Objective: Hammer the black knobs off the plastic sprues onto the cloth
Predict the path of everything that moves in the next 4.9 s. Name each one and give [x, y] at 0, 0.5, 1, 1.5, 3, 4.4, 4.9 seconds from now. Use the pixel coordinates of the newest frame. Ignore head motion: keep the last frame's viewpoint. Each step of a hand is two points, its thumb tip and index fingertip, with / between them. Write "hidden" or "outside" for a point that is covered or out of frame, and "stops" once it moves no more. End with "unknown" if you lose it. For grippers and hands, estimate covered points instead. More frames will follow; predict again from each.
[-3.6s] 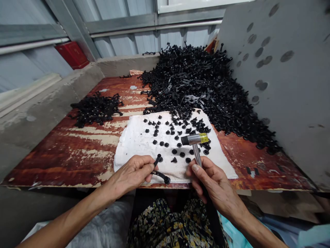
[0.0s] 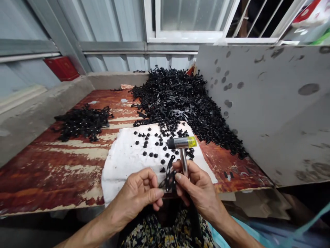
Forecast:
small hammer with yellow and black tips: [185, 167] [170, 180] [169, 167] [159, 165] [185, 172] [187, 170] [187, 169]
black plastic scissor linkage: [168, 176] [163, 195] [155, 188] [138, 185] [143, 188] [144, 186] [143, 185]
left hand: [165, 190]/[154, 189] [153, 199]/[167, 190] [145, 189]/[152, 190] [133, 186]/[139, 187] [160, 171]/[148, 179] stops
right hand: [174, 171]/[173, 168] [166, 188]/[164, 188] [167, 174]/[170, 180] [170, 174]/[163, 174] [181, 175]/[179, 178] stops

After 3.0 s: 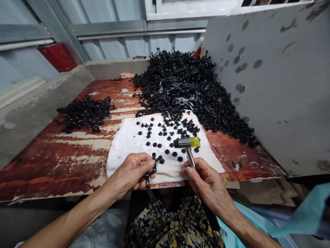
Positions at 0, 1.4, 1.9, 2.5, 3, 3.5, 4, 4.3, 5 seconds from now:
small hammer with yellow and black tips: [191, 162] [193, 160] [193, 159] [193, 159] [185, 164] [181, 165] [177, 167] [180, 165] [201, 156]
black plastic scissor linkage: [148, 178] [148, 175] [148, 175] [148, 175] [146, 176] [147, 175] [146, 174] [168, 187] [169, 163]
left hand: [164, 161]/[153, 168] [163, 159]/[153, 169] [164, 160]/[153, 168] [164, 161]/[154, 169] [161, 161]/[152, 169] [162, 161]/[153, 169] [161, 161]/[151, 170] [170, 181]/[163, 191] [179, 161]/[167, 160]
right hand: [187, 165]/[184, 168] [186, 164]/[185, 166] [187, 163]/[185, 165] [187, 162]/[185, 165] [191, 177]/[180, 151] unknown

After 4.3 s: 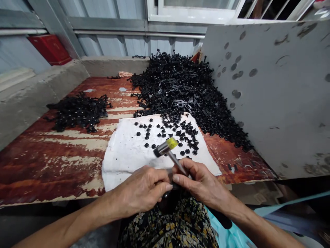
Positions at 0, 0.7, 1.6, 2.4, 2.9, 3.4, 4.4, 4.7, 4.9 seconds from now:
small hammer with yellow and black tips: [180, 167] [200, 159] [206, 159] [211, 164] [209, 167] [209, 167] [215, 173] [210, 165] [207, 164]
black plastic scissor linkage: [168, 190] [169, 166] [170, 161] [171, 162] [172, 163] [171, 162] [172, 163] [169, 162] [168, 174]
left hand: [169, 184]/[162, 195] [179, 164]/[167, 163] [172, 157]/[167, 157] [177, 158]/[168, 156] [175, 157]/[169, 156] [175, 157]/[169, 155] [177, 156]/[169, 158] [172, 152]/[166, 159] [178, 162]/[168, 167]
right hand: [173, 173]/[179, 179] [194, 162]/[192, 168] [201, 162]/[196, 164] [218, 176]/[207, 151] [215, 181]/[203, 155] [218, 182]/[209, 155] [215, 182]/[203, 157] [215, 173]/[203, 152] [210, 168]/[201, 151]

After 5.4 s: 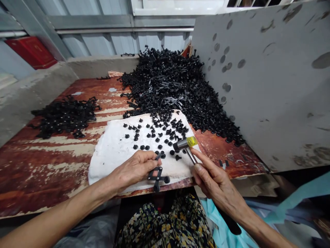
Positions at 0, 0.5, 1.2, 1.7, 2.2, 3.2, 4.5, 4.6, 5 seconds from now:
small hammer with yellow and black tips: [194, 161] [194, 161] [190, 163] [179, 157] [181, 156] [186, 155] [191, 155] stops
black plastic scissor linkage: [156, 174] [156, 173] [154, 172] [153, 170] [152, 171] [157, 174] [148, 164] stops
left hand: [167, 163]/[159, 168] [167, 164]/[160, 167] [163, 164]/[156, 170] [161, 164]/[154, 169] [162, 164]/[154, 170] [153, 159]/[150, 164] [155, 158]/[144, 167] stops
right hand: [196, 165]/[188, 149] [196, 165]/[188, 149] [192, 168]/[181, 150] [192, 167]/[174, 145] unknown

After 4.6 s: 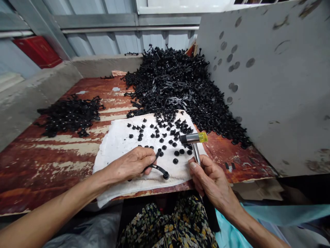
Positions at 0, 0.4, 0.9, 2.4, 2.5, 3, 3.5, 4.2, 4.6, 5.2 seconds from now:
small hammer with yellow and black tips: [197, 156] [197, 157] [197, 157] [178, 154] [189, 154] [194, 149] [217, 149] [221, 145] stops
black plastic scissor linkage: [154, 165] [154, 165] [154, 166] [154, 163] [155, 165] [153, 163] [128, 132] [97, 93] stops
handful of black plastic knobs: hidden hidden hidden hidden hidden hidden hidden hidden [185, 135] [182, 127]
right hand: [191, 161]/[191, 169] [190, 161]/[190, 169] [190, 161]/[190, 169] [188, 164]/[170, 146] [190, 163]/[173, 142] [194, 152]/[187, 143] [211, 140]/[208, 141] [214, 141]/[209, 141] [216, 140]/[209, 142] [218, 141]/[212, 142]

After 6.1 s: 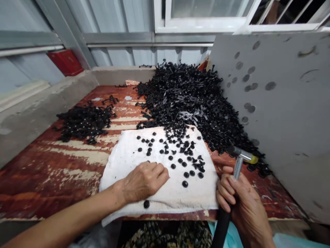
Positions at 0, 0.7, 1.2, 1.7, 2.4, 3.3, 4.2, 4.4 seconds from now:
left hand: [163, 172]/[163, 174] [142, 206]/[149, 209] [137, 164]/[142, 163] [136, 163]/[142, 163] [138, 157]/[143, 158] [140, 179]/[146, 174] [153, 180]/[154, 182] [150, 182]/[155, 180]

